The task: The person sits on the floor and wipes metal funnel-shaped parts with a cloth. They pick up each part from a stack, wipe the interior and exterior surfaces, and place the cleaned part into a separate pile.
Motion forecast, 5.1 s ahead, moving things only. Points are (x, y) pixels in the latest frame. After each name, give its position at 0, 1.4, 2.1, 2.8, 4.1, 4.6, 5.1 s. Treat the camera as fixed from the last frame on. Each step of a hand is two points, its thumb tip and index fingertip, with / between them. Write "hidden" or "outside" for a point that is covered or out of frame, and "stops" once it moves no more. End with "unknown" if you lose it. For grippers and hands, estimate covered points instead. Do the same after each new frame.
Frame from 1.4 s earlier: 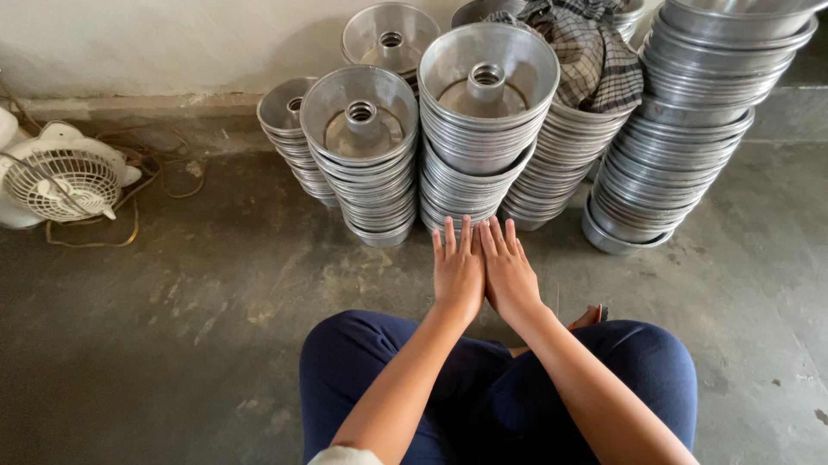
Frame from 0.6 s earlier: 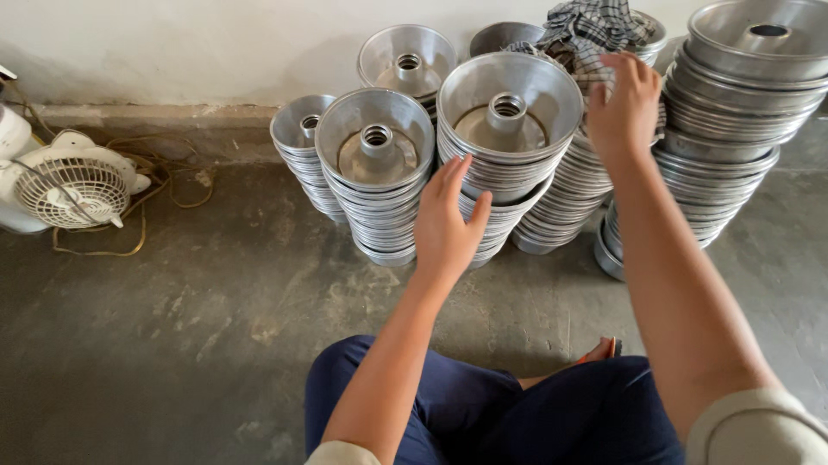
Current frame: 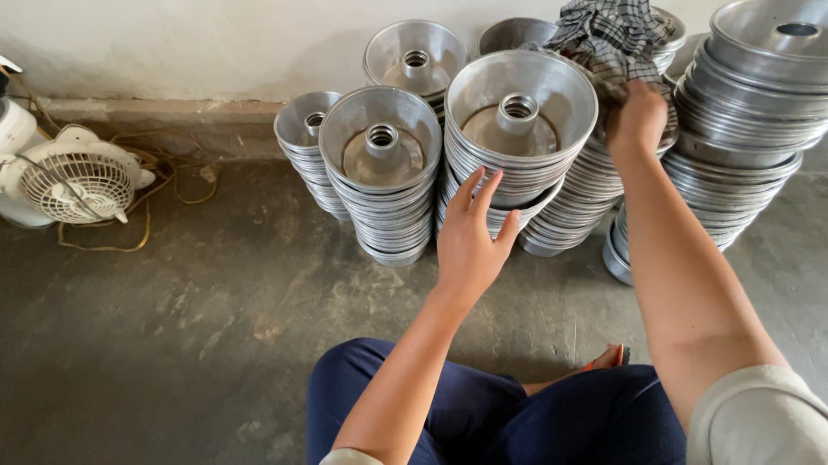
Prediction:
red checked cloth: hidden (482, 288) (503, 321) (573, 301) (588, 260) (507, 301) (552, 284)
light grey checked cloth: (605, 32) (524, 339) (473, 321) (490, 311) (489, 356) (487, 367) (472, 322)
dark plaid cloth: (618, 84) (578, 303) (548, 317) (660, 322) (606, 336) stops
left hand: (516, 214)/(496, 173) (505, 296)/(518, 282) (459, 280)/(472, 274) (477, 272)/(490, 271) (482, 332)/(485, 335) (483, 291)/(494, 290) (459, 271)/(463, 275)
right hand: (636, 84)/(630, 80) (547, 309)/(538, 287) (549, 329)/(531, 310) (683, 301)/(677, 272) (634, 223)/(622, 214) (543, 275)/(531, 259) (585, 258)/(589, 235)

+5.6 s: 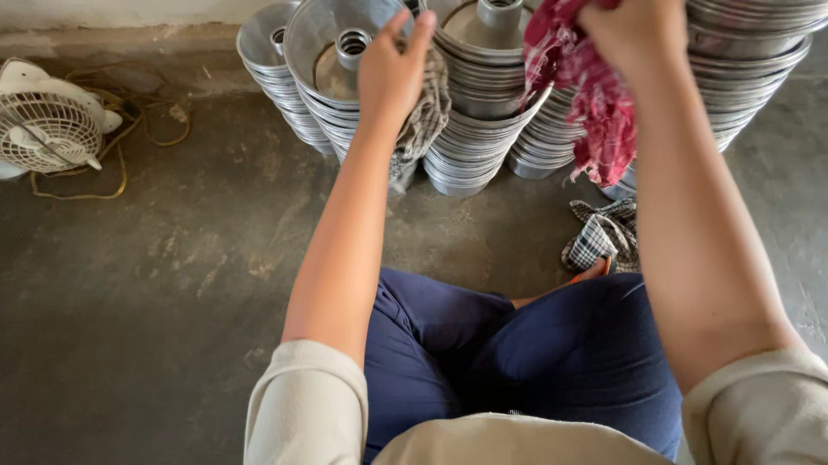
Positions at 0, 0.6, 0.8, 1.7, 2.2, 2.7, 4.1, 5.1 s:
red checked cloth: (585, 90) (572, 105) (579, 97) (578, 100) (591, 74) (557, 83) (578, 254) (532, 227)
light grey checked cloth: (422, 116) (432, 108) (433, 117) (411, 121) (414, 99) (435, 128) (437, 302) (458, 292)
short stack of metal tube pans: (494, 45) (503, 48) (502, 48) (504, 48) (514, 16) (503, 22) (515, 208) (497, 212)
metal tube pan: (498, 13) (507, 13) (506, 15) (508, 19) outside outside (515, 204) (497, 208)
left hand: (431, 23)/(410, 13) (444, 22)/(428, 33) (444, 33)/(423, 42) (436, 21)/(415, 13) outside/(416, 13) (449, 8)/(427, 53) (472, 234)/(457, 202) (444, 218)/(439, 211)
right hand: (577, 11)/outside (582, 15)/outside (582, 17)/outside (579, 19)/outside outside (589, 6)/(566, 16) (586, 214)/(573, 203) (486, 245)/(480, 231)

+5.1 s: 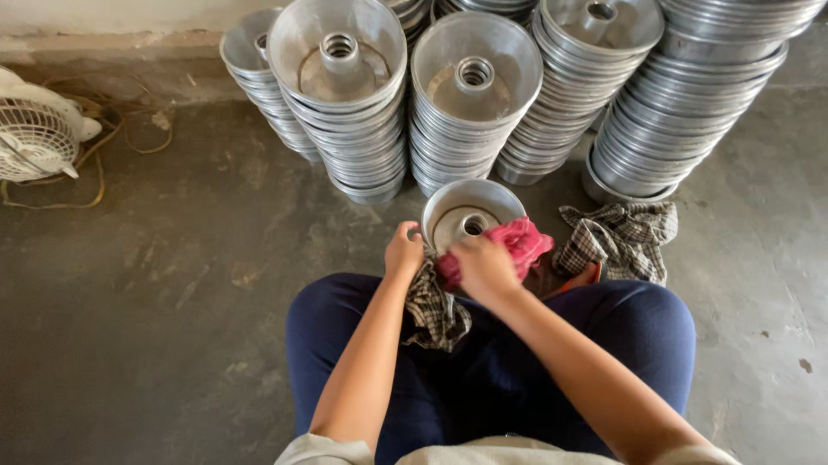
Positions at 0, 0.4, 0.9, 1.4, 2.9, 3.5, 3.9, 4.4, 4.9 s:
red checked cloth: (511, 245) (514, 256) (512, 218) (507, 225) (508, 237) (564, 164) (490, 209) (472, 215) (533, 231)
short stack of metal tube pans: (474, 230) (476, 231) (496, 252) (510, 265) (512, 258) (507, 256) (491, 256) (491, 258) (492, 252)
metal tube pan: (474, 226) (477, 227) (498, 249) (514, 264) (516, 253) (512, 253) (497, 253) (498, 258) (498, 251)
left hand: (419, 233)/(414, 224) (427, 238)/(417, 215) (439, 218)/(442, 214) (465, 229)/(466, 232) (471, 256)/(468, 228) (457, 263)/(458, 227) (442, 223)/(442, 221) stops
right hand: (463, 265)/(457, 250) (472, 238)/(465, 221) (487, 213)/(486, 191) (509, 223)/(503, 205) (472, 289)/(483, 279) (574, 180)/(586, 171) (484, 217)/(477, 193) (467, 223)/(465, 205) (515, 228)/(536, 207)

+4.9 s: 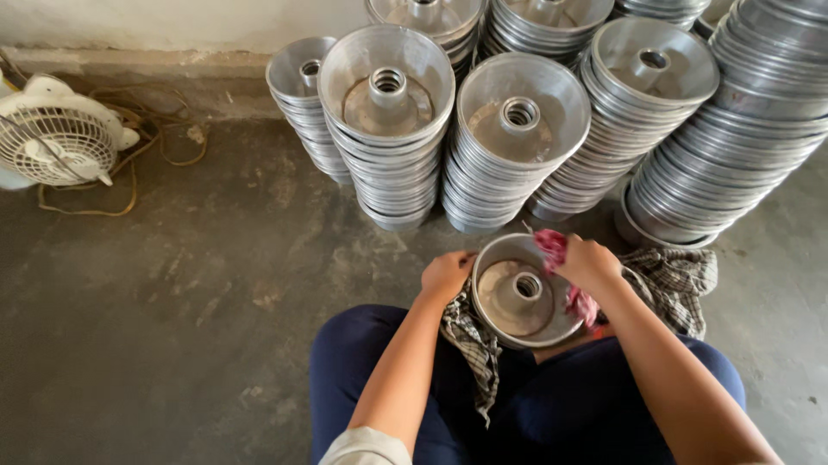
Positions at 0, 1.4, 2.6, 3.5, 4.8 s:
red checked cloth: (564, 271) (589, 290) (594, 312) (591, 250) (490, 348)
light grey checked cloth: (472, 342) (441, 266) (436, 270) (442, 299) (432, 294)
short stack of metal tube pans: (528, 293) (568, 294) stops
metal tube pan: (528, 289) (538, 247) (538, 246) (507, 265) (502, 275)
left hand: (477, 256)/(474, 254) (386, 230)/(406, 226) (417, 245)/(448, 239) (448, 260)/(477, 261) (458, 290)/(471, 280)
right hand: (546, 267)/(568, 247) (582, 278)/(611, 263) (595, 276)/(591, 256) (550, 272)/(582, 235) (475, 299)/(459, 278)

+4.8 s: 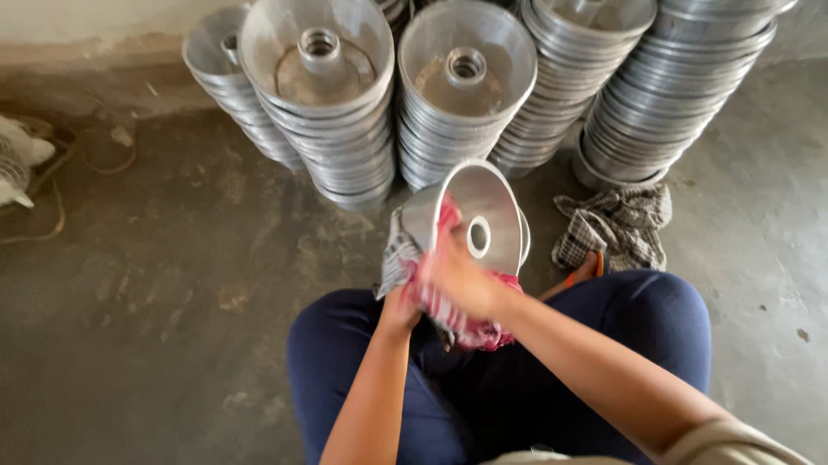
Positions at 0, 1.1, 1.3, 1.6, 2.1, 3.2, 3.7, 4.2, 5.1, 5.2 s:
red checked cloth: (459, 304) (460, 301) (468, 271) (448, 310) (451, 298) (472, 287) (473, 282) (490, 259) (390, 222) (374, 214)
light grey checked cloth: (399, 258) (396, 248) (402, 256) (400, 250) (405, 250) (408, 250) (407, 248) (406, 254) (427, 278) (427, 279)
metal tube pan: (466, 230) (463, 242) (449, 214) (466, 242) (465, 232) (467, 228) (468, 226) (456, 231) (302, 211) (312, 224)
left hand: (424, 251)/(437, 240) (416, 258)/(422, 245) (416, 256)/(425, 251) (419, 259)/(427, 250) (419, 258)/(430, 252) (412, 242)/(430, 240) (418, 240)/(435, 241) (406, 244)/(420, 232) (413, 238)/(430, 232) (412, 239)/(428, 232)
right hand: (439, 257)/(422, 238) (432, 320)/(425, 292) (456, 297)/(443, 276) (441, 314)/(433, 297) (432, 307)/(434, 292) (455, 301)/(448, 281) (458, 300)/(447, 279) (486, 270)/(475, 264) (357, 198)/(363, 183) (355, 210)/(362, 193)

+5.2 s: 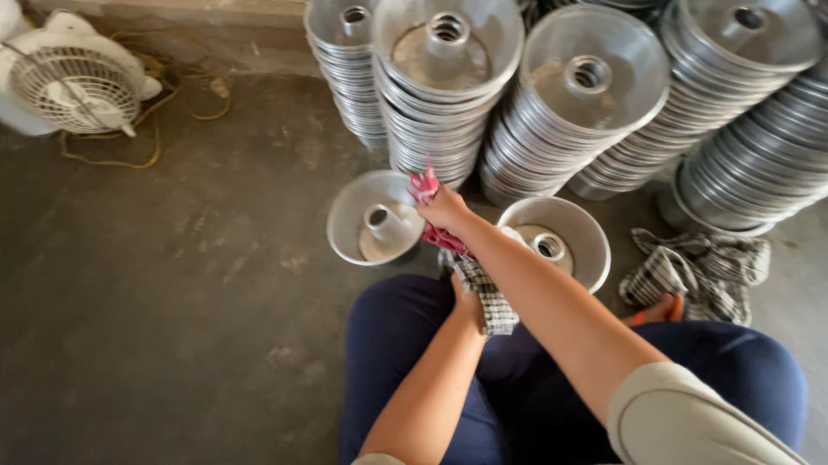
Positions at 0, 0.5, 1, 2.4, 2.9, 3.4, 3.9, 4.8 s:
red checked cloth: (435, 217) (424, 221) (632, 245) (600, 266) (621, 237) (601, 246) (602, 247) (693, 179)
light grey checked cloth: (481, 291) (485, 286) (484, 254) (486, 234) (465, 224) (418, 203) (427, 211) (476, 246)
metal tube pan: (376, 217) (342, 236) stops
metal tube pan: (552, 245) (552, 245) (552, 245) (545, 249) (554, 236) (539, 232) (539, 235) (547, 206)
left hand: (473, 248)/(489, 244) (473, 250)/(490, 245) (463, 232)/(475, 244) (501, 228)/(488, 226) (447, 200)/(444, 196) (417, 178)/(426, 173) (415, 187)/(433, 185) (471, 209)/(496, 201)
right hand: (418, 210)/(426, 195) (414, 218)/(416, 221) (618, 208)/(649, 189) (589, 251)/(604, 235) (599, 239)/(620, 203) (596, 271)/(606, 252) (600, 272)/(607, 257) (762, 162)/(730, 141)

